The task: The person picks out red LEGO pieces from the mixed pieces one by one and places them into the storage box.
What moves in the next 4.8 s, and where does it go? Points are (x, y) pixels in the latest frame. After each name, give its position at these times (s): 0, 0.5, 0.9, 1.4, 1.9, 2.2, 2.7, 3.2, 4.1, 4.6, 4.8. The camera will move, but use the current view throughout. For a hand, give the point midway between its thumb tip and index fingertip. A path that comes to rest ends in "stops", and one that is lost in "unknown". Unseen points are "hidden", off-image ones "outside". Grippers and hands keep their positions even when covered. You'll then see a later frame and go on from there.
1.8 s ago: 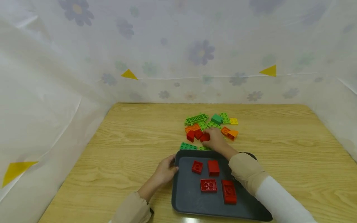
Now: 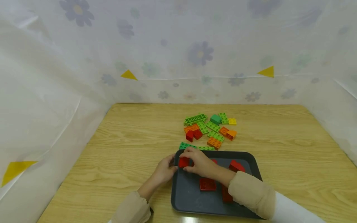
red curved LEGO brick: (190, 136) (190, 136) (190, 136) (190, 136) (190, 136) (190, 135) (189, 137) (190, 135) (189, 156) (190, 182) (190, 183)
right hand: (183, 164) (183, 167) (184, 168) (187, 149) (190, 136) (189, 135) (189, 136) (189, 135) (188, 157) (189, 183) (190, 186)

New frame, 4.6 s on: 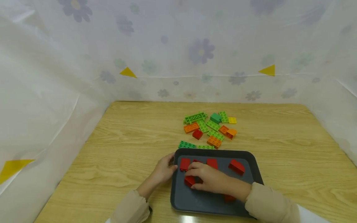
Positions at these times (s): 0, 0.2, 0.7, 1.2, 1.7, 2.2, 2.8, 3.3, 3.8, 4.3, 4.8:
small red LEGO brick: (197, 134) (197, 134) (197, 134) (197, 134) (197, 134) (197, 134) (196, 135) (196, 136) (198, 133) (198, 144) (204, 153)
right hand: (189, 182) (190, 185) (189, 186) (190, 162) (198, 133) (198, 131) (196, 135) (196, 136) (198, 134) (199, 145) (205, 155)

